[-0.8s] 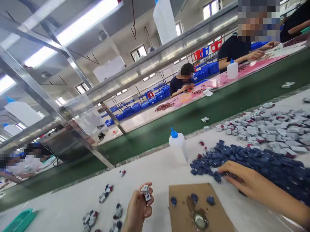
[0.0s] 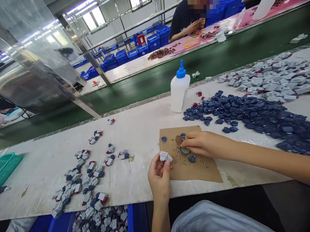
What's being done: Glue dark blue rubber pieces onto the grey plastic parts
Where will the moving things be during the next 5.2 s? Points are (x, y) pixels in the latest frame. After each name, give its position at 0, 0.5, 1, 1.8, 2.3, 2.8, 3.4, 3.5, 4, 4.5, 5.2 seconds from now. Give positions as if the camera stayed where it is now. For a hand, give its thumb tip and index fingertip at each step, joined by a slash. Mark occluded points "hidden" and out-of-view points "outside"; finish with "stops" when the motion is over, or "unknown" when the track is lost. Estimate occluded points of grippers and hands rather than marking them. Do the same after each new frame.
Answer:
grey plastic part: (166, 157) (168, 157) (169, 162) (183, 168) (133, 155) (128, 156) (122, 158) stops
dark blue rubber piece: (183, 147) (183, 148) (185, 150) (191, 166) hidden hidden hidden hidden hidden hidden hidden
grey plastic part: (196, 74) (196, 74) (196, 74) (196, 74) (196, 74) (152, 93) (134, 133) (138, 144) (162, 157) (172, 158) (180, 165)
dark blue rubber piece: hidden hidden hidden hidden hidden hidden (216, 123) (211, 130) (184, 148) (184, 148) (188, 162)
left hand: (167, 159)/(162, 152) (170, 161)/(165, 154) (175, 164)/(166, 160) (192, 173)/(182, 166) (128, 148)/(121, 141) (163, 81)/(160, 79) (144, 123)/(142, 124) (149, 138)/(146, 135) (167, 160)/(160, 156) (176, 160)/(171, 158) (187, 167)/(181, 165)
right hand: (187, 145)/(182, 148) (184, 148)/(189, 154) (184, 151)/(181, 151) (187, 172)/(190, 172) (218, 121)/(213, 115) (217, 119)/(208, 119) (218, 123)/(210, 121) (211, 131)/(204, 129) (189, 147)/(182, 150) (184, 149)/(179, 148) (184, 166)/(186, 166)

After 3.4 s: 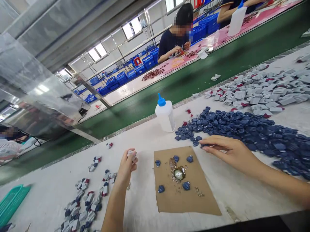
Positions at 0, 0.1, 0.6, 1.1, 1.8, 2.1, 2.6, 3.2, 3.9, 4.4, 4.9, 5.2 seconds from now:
grey plastic part: (132, 155) (134, 171) (151, 190) (160, 189) (171, 194) (127, 186) hidden hidden (118, 185) stops
dark blue rubber piece: (203, 145) (199, 153) (179, 172) (175, 175) (180, 192) (134, 185) hidden hidden (121, 180) stops
grey plastic part: (216, 77) (216, 77) (216, 77) (216, 77) (216, 77) (216, 77) (216, 77) (166, 92) (138, 182) (160, 189) (165, 190) (166, 190)
dark blue rubber piece: hidden hidden hidden hidden hidden hidden hidden hidden (193, 154) (179, 171) (177, 173) (177, 183)
left hand: (136, 149)/(136, 149) (140, 166)/(138, 162) (156, 192)/(153, 185) (165, 192)/(162, 187) (176, 200)/(171, 197) (132, 191)/(127, 188) (163, 102)/(163, 95) (164, 96)/(163, 95) (139, 180)/(139, 169) (163, 191)/(160, 181) (167, 193)/(163, 182) (169, 193)/(164, 183)
right hand: (204, 147)/(198, 143) (197, 156)/(192, 153) (182, 172)/(177, 175) (172, 179)/(169, 175) (172, 199)/(176, 198) (198, 150)/(195, 144) (203, 135)/(201, 135) (208, 130)/(203, 134) (188, 160)/(186, 159) (180, 173)/(182, 176) (174, 175)/(176, 174) (172, 186)/(174, 183)

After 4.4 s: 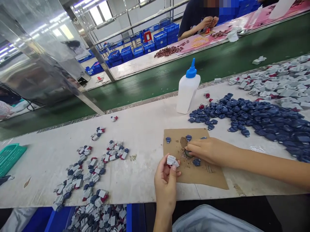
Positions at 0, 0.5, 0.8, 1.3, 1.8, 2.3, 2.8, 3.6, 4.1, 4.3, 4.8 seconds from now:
grey plastic part: (172, 161) (179, 162) (182, 162) (187, 167) (146, 157) (132, 158) stops
dark blue rubber piece: (188, 150) (191, 150) (195, 157) (196, 164) (151, 155) (136, 154) stops
grey plastic part: (259, 60) (259, 60) (259, 60) (259, 60) (259, 60) (259, 60) (259, 60) (169, 71) (152, 138) (158, 153) (170, 161)
dark blue rubber piece: hidden hidden hidden hidden hidden hidden hidden (211, 115) (196, 137) (191, 149) (189, 154)
left hand: (176, 164)/(170, 155) (183, 165)/(175, 156) (188, 164)/(178, 157) (193, 171)/(184, 162) (153, 161)/(146, 154) (158, 108)/(156, 102) (195, 73)/(193, 67) (166, 78)/(163, 78) (151, 139)/(142, 134) (160, 154)/(155, 152) (175, 163)/(170, 161)
right hand: (191, 151)/(192, 154) (192, 150)/(190, 151) (196, 158)/(194, 156) (197, 169)/(200, 169) (207, 135)/(198, 136) (210, 124)/(212, 121) (208, 124)/(203, 122) (210, 117)/(205, 117) (203, 138)/(194, 139) (195, 148)/(190, 152) (193, 152)/(189, 155)

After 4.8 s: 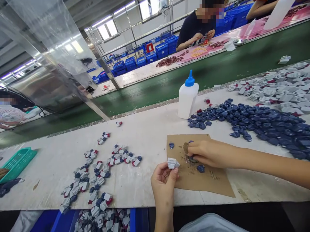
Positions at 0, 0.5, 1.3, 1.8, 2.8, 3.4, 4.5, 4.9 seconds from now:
grey plastic part: (173, 163) (183, 166) (145, 159) stops
dark blue rubber piece: (191, 158) (191, 161) hidden hidden hidden hidden (144, 154) (144, 154)
grey plastic part: hidden hidden hidden hidden hidden (260, 81) (162, 153) (169, 160)
dark blue rubber piece: hidden hidden hidden hidden (222, 124) (219, 125) (195, 150) (192, 158)
left hand: (178, 166)/(173, 164) (190, 169)/(182, 169) (150, 164)/(145, 160) unknown
right hand: (195, 155)/(191, 159) (195, 165)/(194, 162) (221, 135)/(214, 134) (209, 125)/(205, 124) (229, 125)/(218, 125) (225, 128)/(214, 127) (198, 150)/(189, 150) (196, 157)/(189, 160)

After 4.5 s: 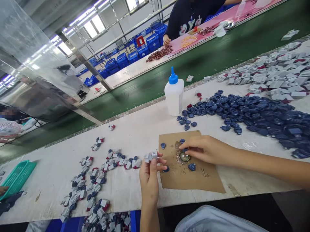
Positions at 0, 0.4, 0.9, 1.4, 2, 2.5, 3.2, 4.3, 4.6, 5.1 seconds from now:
grey plastic part: (151, 157) (158, 163) (171, 172) (174, 171) (179, 178) (187, 171) hidden hidden hidden hidden
dark blue rubber piece: (184, 150) (182, 157) (178, 163) (185, 172) (189, 176) (197, 170) hidden hidden hidden hidden
grey plastic part: (189, 79) (189, 79) (189, 79) (189, 79) (189, 79) (189, 79) (189, 79) (155, 159) (160, 171) (171, 174)
dark blue rubber piece: hidden hidden hidden hidden hidden hidden hidden (193, 125) (192, 144) (187, 155)
left hand: (154, 157)/(158, 155) (163, 165)/(165, 165) (179, 173)/(181, 175) (177, 176)/(182, 180) (182, 180)/(188, 178) (190, 174)/(194, 181) (138, 154)/(142, 146) (156, 157)/(159, 154) (160, 168)/(163, 163) (169, 175)/(167, 165)
right hand: (186, 150)/(179, 150) (185, 157)/(180, 160) (178, 165)/(178, 163) (183, 174)/(190, 175) (186, 181)/(198, 186) (179, 128)/(169, 146) (145, 110)/(145, 106) (192, 124)/(192, 125) (194, 142)/(189, 145) (194, 156)/(187, 163)

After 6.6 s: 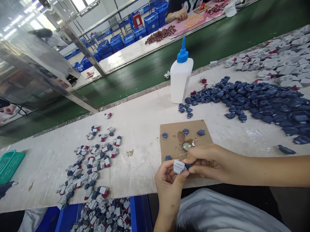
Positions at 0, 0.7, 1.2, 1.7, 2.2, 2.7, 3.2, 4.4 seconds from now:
grey plastic part: (167, 75) (167, 75) (153, 74) (153, 108) (150, 138) (152, 159) (173, 159) (140, 153)
dark blue rubber piece: hidden hidden hidden (192, 107) (188, 145) (187, 146) (188, 146) (143, 147)
left hand: (189, 171)/(181, 164) (149, 95)/(142, 86) (154, 74)/(151, 73) (152, 111)/(149, 108) (149, 138)/(147, 135) (159, 156)/(153, 152) (182, 159)/(173, 154) (146, 154)/(141, 150)
right hand: (188, 172)/(194, 175) (188, 115)/(185, 110) (201, 107)/(196, 108) (194, 109)/(187, 110) (191, 144)/(186, 149) (189, 147)/(186, 152) (187, 149)/(183, 145) (181, 98)/(191, 72)

